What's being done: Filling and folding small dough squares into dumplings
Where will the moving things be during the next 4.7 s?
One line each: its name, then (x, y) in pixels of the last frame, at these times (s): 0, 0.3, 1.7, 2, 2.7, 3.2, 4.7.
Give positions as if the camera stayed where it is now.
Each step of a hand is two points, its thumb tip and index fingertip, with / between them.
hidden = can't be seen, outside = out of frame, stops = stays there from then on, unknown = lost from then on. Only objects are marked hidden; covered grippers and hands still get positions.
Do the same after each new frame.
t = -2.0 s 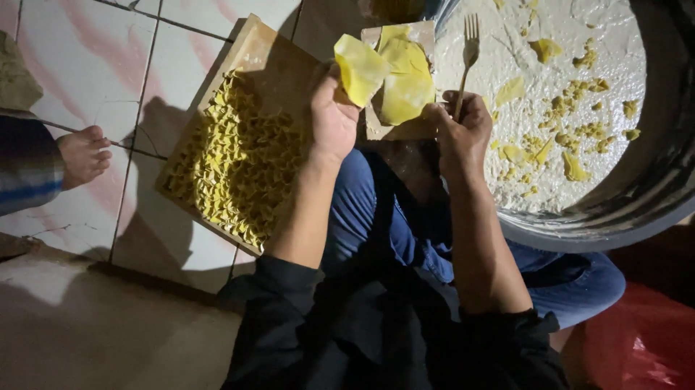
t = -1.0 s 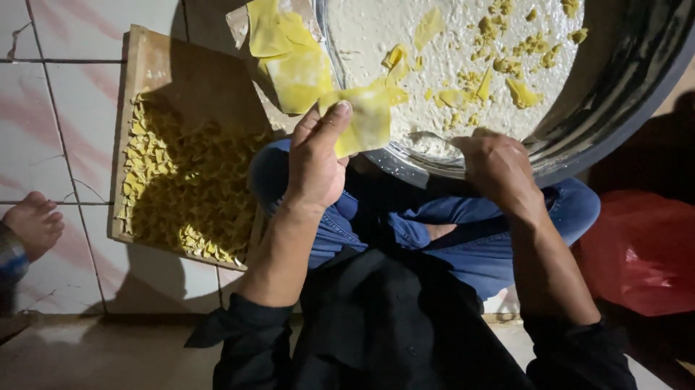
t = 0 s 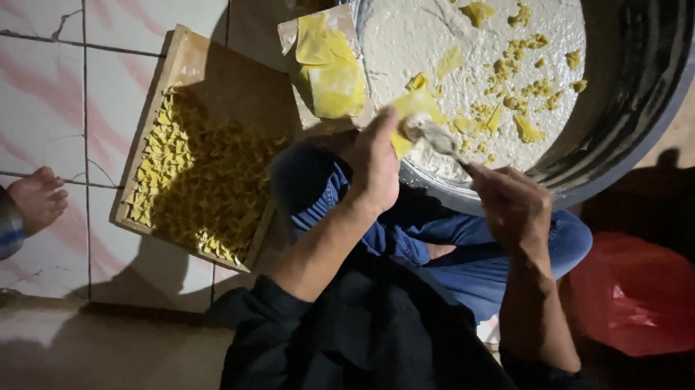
metal fork: (456, 157) (455, 155) (479, 147) (506, 146) (530, 162) (506, 166) (446, 131)
yellow dough square: (413, 119) (416, 132) (409, 142) (437, 166) (466, 174) (450, 182) hidden
left hand: (391, 105)/(406, 109) (395, 113)/(414, 120) (379, 118)/(401, 116) (421, 146)/(426, 151) (440, 180)/(447, 173) (437, 180)/(440, 180) (202, 118)/(189, 121)
right hand: (472, 179)/(466, 171) (469, 171)/(464, 167) (467, 172)/(477, 166) (459, 172)/(467, 162) (468, 183)/(486, 170) (452, 186)/(491, 166) (433, 164)/(450, 146)

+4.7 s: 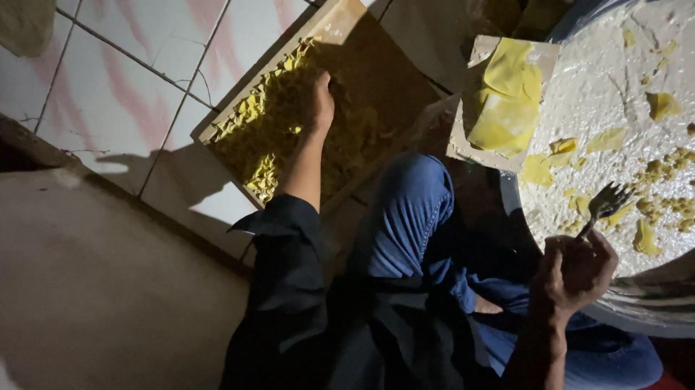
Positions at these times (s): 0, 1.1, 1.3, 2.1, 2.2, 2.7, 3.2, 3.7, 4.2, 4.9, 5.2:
metal fork: (594, 219) (608, 220) (602, 216) (560, 244) (560, 245) (580, 244) (589, 239) (629, 250) (598, 256) (636, 263) (655, 272)
yellow dough square: (503, 122) (511, 106) (517, 119) (546, 163) (539, 161) (536, 165) (570, 192) (586, 210) (573, 208) (571, 242) (569, 225)
left hand: (324, 84)/(315, 82) (514, 129)/(511, 126) (521, 93)/(516, 98) (545, 143)/(548, 142) (540, 141)/(543, 140) (534, 145)/(540, 144) (557, 168)/(561, 165) (589, 188)/(591, 197) (571, 189)/(582, 181) (594, 214)/(591, 219) (583, 192)/(590, 219)
right hand: (560, 243)/(591, 236) (592, 249)/(598, 234) (598, 245)/(603, 227) (576, 258)/(558, 245) (581, 259)/(563, 246) (590, 265)/(582, 247) (586, 274)/(594, 261) (642, 279)/(634, 269) (611, 290)/(610, 279) (671, 291)/(665, 284) (688, 302)/(679, 300)

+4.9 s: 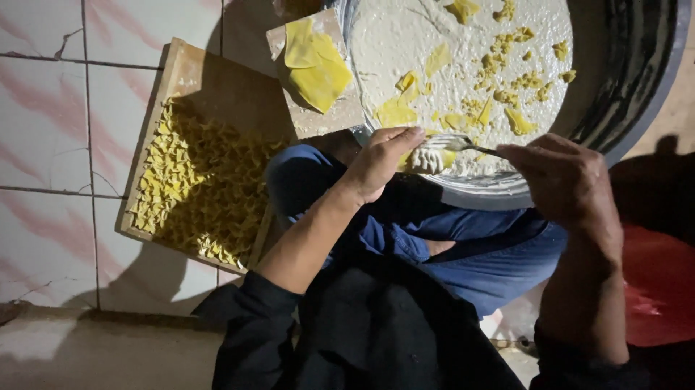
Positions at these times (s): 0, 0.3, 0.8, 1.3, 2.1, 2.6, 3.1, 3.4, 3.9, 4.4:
metal fork: (476, 148) (494, 148) (493, 148) (510, 137) (513, 153) (566, 151) (545, 160) (556, 150) (510, 133) (447, 132)
yellow dough square: (427, 158) (413, 145) (409, 121) (420, 131) (439, 152) (461, 156) (473, 168) (466, 169) (444, 169) (251, 115)
left hand: (418, 128)/(433, 131) (399, 115)/(421, 133) (377, 106)/(408, 100) (393, 104)/(416, 111) (415, 123)/(439, 131) (447, 183)/(445, 143) (457, 168)/(461, 163) (456, 167)/(460, 167) (435, 184)/(465, 172) (251, 129)/(253, 115)
right hand: (509, 157)/(501, 153) (526, 159)/(520, 161) (513, 171)/(512, 176) (506, 166)/(512, 163) (462, 171)/(472, 161) (488, 164)/(509, 136) (475, 175)/(490, 170) (474, 175)/(507, 155) (456, 177)/(490, 155) (426, 159)/(438, 147)

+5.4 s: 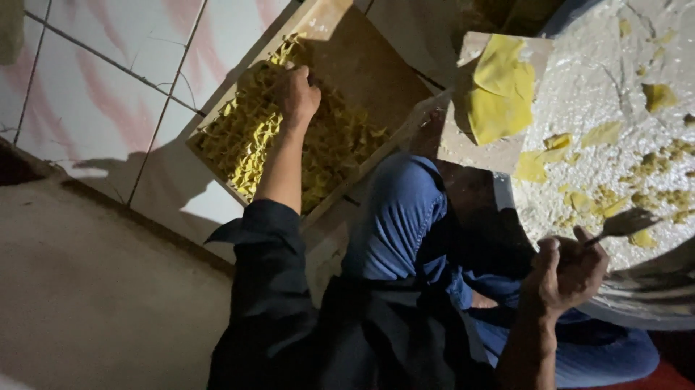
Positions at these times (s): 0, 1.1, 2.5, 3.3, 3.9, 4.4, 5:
metal fork: (603, 235) (616, 239) (605, 126) (577, 256) (588, 257) (604, 243) (596, 260)
yellow dough square: (500, 113) (515, 113) (520, 110) (600, 197) (578, 189) (624, 227) (635, 227)
left hand: (307, 86)/(307, 81) (497, 120)/(497, 118) (487, 95)/(499, 85) (590, 170)/(587, 173) (569, 167)/(570, 159) (610, 196)/(607, 197) (627, 197)/(624, 190)
right hand: (556, 240)/(576, 234) (570, 252)/(585, 237) (575, 152)/(567, 148) (617, 273)/(585, 262) (610, 281)/(592, 262) (580, 271)/(607, 261) (606, 294)/(604, 274)

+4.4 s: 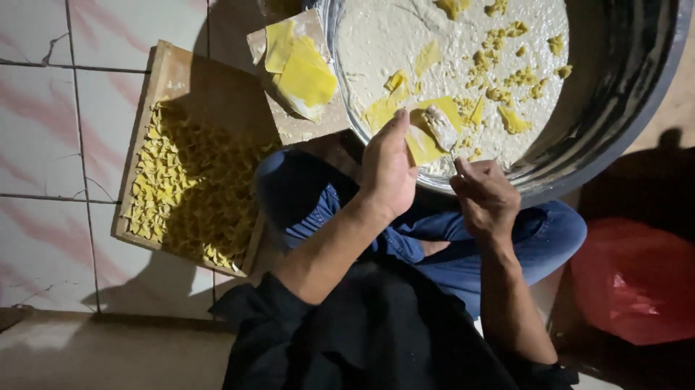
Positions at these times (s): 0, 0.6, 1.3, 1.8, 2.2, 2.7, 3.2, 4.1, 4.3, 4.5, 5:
metal fork: (450, 149) (445, 167) (468, 163) (469, 176) (442, 179) (461, 170) (487, 150) (528, 173) (536, 171) (528, 170) (509, 172)
yellow dough square: (431, 130) (425, 126) (432, 144) (415, 131) (421, 130) (424, 134) (410, 144) (460, 172) (468, 176) (463, 177) (453, 182)
left hand: (402, 111)/(420, 111) (400, 106)/(415, 101) (413, 127)/(433, 135) (387, 116)/(415, 108) (397, 113)/(416, 109) (399, 120)/(416, 108) (386, 115)/(409, 120) (439, 185)/(439, 169) (445, 184)/(450, 173) (447, 183)/(453, 174) (446, 188)/(451, 182)
right hand: (448, 182)/(458, 163) (466, 191)/(457, 175) (494, 186)/(489, 172) (493, 196)/(487, 186) (459, 202)/(454, 187) (473, 186)/(470, 179) (496, 174)/(494, 170) (471, 181)/(488, 167) (478, 185)/(490, 174) (466, 180)/(477, 174) (468, 193)/(485, 189)

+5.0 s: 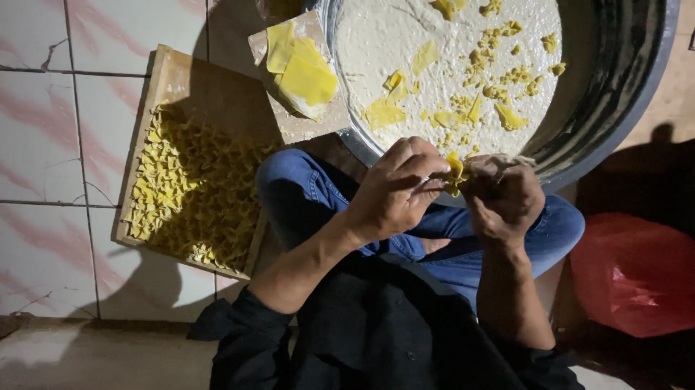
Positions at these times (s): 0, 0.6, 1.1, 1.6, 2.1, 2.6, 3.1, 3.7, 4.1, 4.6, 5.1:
metal fork: (508, 164) (481, 142) (498, 137) (475, 148) (482, 138) (477, 132) (452, 161) (469, 158) (441, 165) (452, 167) (441, 162)
yellow dough square: (454, 173) (438, 172) (439, 171) (434, 171) (429, 160) (415, 153) (417, 148) (387, 129) (387, 131) (378, 127) (383, 126)
left hand: (448, 179)/(452, 173) (430, 172)/(428, 172) (425, 166)/(422, 157) (428, 159)/(429, 153) (420, 154)/(423, 149) (384, 134)/(384, 142) (394, 140)/(394, 137) (357, 113)/(380, 107) (357, 113)/(371, 109) (351, 105)/(360, 98) (356, 102)/(370, 99)
right hand: (469, 185)/(485, 181) (447, 178)/(476, 138) (459, 176)/(485, 143) (451, 170)/(455, 169) (452, 168)/(467, 163) (435, 172)/(464, 160) (415, 171)/(422, 172) (491, 183)/(482, 175) (462, 172)/(453, 175) (468, 172)/(467, 177) (452, 162)/(448, 164)

